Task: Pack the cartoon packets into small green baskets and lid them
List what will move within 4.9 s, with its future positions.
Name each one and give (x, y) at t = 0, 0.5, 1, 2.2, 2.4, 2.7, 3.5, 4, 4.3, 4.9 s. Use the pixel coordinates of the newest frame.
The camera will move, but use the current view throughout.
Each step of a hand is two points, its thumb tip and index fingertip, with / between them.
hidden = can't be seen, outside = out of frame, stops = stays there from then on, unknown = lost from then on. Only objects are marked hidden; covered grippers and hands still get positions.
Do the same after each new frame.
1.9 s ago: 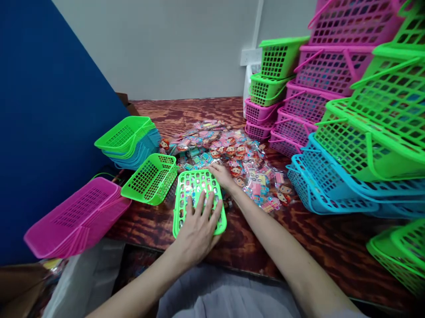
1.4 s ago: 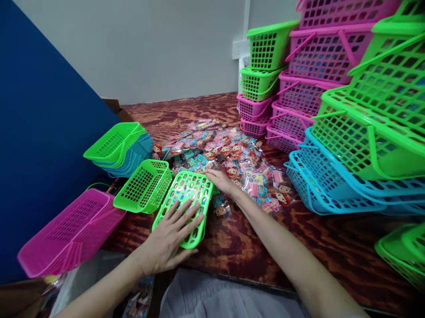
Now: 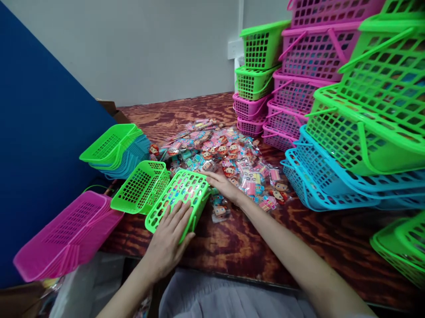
green lidded basket of packets: (179, 202) (179, 204) (179, 202) (179, 203) (180, 203) (180, 204) (188, 209) (198, 215) (201, 212) (205, 205)
left hand: (190, 231)/(195, 209) (194, 229)/(195, 217) (193, 224)/(193, 219) (193, 228)/(198, 221) (194, 229)/(198, 221) (195, 229)/(201, 212) (185, 172)/(182, 178) (177, 187)/(186, 179) (173, 191)/(181, 183) (174, 193)/(180, 182)
right hand: (205, 179)/(198, 175) (210, 188)/(203, 179) (212, 185)/(209, 178) (208, 187)/(213, 191) (208, 186)/(215, 184) (209, 185)/(208, 183) (204, 179)/(209, 183) (196, 174)/(199, 181) (191, 180)/(195, 179) (197, 248)/(188, 227)

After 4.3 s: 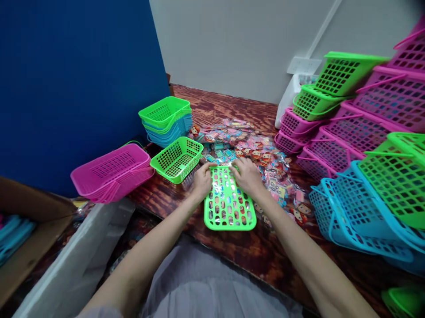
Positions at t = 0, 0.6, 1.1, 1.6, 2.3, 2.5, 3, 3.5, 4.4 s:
green lidded basket of packets: (228, 199) (236, 194) (229, 202) (224, 204) (228, 205) (228, 205) (222, 207) (223, 211) (225, 211)
left hand: (208, 171)/(216, 167) (209, 173)/(217, 166) (195, 187)/(202, 179) (213, 224)/(227, 214) (222, 194)/(228, 182) (217, 198)/(226, 186) (225, 178)/(222, 181) stops
right hand: (231, 168)/(231, 169) (219, 226)/(218, 206) (235, 240)/(225, 226) (238, 243)/(225, 233) (223, 213)/(224, 197) (218, 212)/(215, 199) (243, 181)/(239, 186) unknown

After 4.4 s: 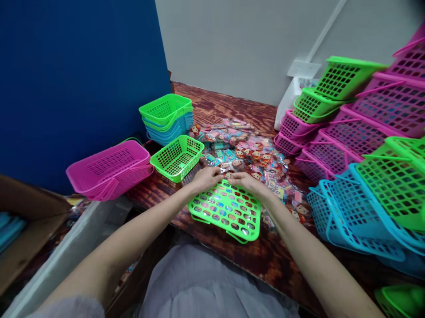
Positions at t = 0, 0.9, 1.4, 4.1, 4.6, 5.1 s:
green lidded basket of packets: (226, 210) (228, 205) (221, 206) (393, 22) (381, 31) (381, 31)
left hand: (223, 177)/(220, 180) (202, 217)/(212, 204) (198, 189)/(196, 193) outside/(362, 24) unknown
right hand: (226, 180)/(234, 186) (221, 226)/(209, 210) (255, 211)/(254, 201) unknown

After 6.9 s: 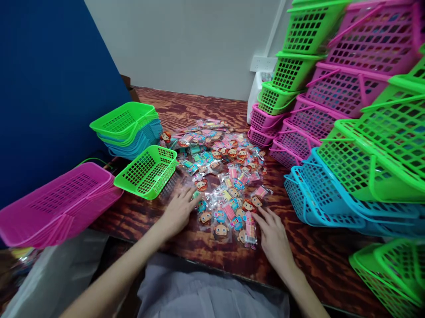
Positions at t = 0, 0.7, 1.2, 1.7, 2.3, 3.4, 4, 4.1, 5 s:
bunch of cartoon packets: (234, 223) (234, 223) (227, 219) (226, 220) (224, 233) (222, 227) (232, 229) stops
left hand: (186, 205)/(201, 195) (177, 214)/(184, 207) (178, 221)/(182, 214) (207, 220)/(212, 222) (214, 221)/(225, 197) (208, 231)/(200, 204) (203, 214)/(203, 202) (206, 217)/(201, 199) (205, 217)/(187, 194)
right hand: (262, 226)/(249, 211) (258, 223)/(261, 227) (231, 219)/(234, 205) (235, 211)/(241, 208) (219, 218)/(216, 208) (230, 237)/(224, 217) (230, 230)/(225, 223) unknown

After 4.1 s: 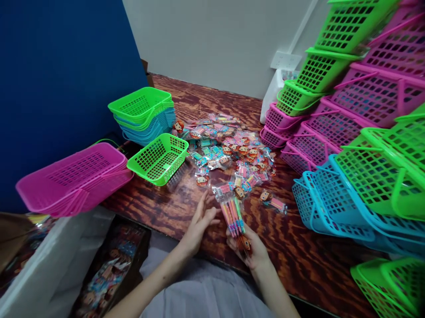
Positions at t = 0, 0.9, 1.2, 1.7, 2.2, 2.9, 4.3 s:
bunch of cartoon packets: (236, 224) (235, 225) (234, 225) (224, 223) (222, 224) (216, 218) (219, 222)
pink cartoon packet: (274, 201) (274, 201) (274, 201) (274, 201) (274, 201) (274, 201) (266, 219)
left hand: (215, 208)/(209, 191) (214, 209)/(197, 184) (204, 202)/(197, 186) (201, 200)/(202, 188) (195, 199)/(198, 192) (209, 213)/(226, 201) (204, 218)/(211, 219)

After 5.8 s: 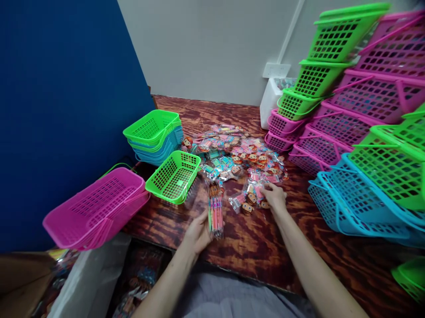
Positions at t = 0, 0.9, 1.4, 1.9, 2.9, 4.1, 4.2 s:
bunch of cartoon packets: (214, 210) (213, 212) (212, 214) (230, 243) (240, 250) (238, 244) (239, 245)
left hand: (210, 209)/(219, 208) (212, 217)/(214, 211) (208, 218)/(213, 211) (224, 246)/(230, 241) (227, 243)/(235, 239) stops
right hand: (261, 189)/(262, 187) (262, 188)/(265, 190) (253, 187)/(255, 185) (239, 216)/(230, 217) (242, 194)/(241, 181) (255, 230)/(250, 222) (257, 229)/(249, 228)

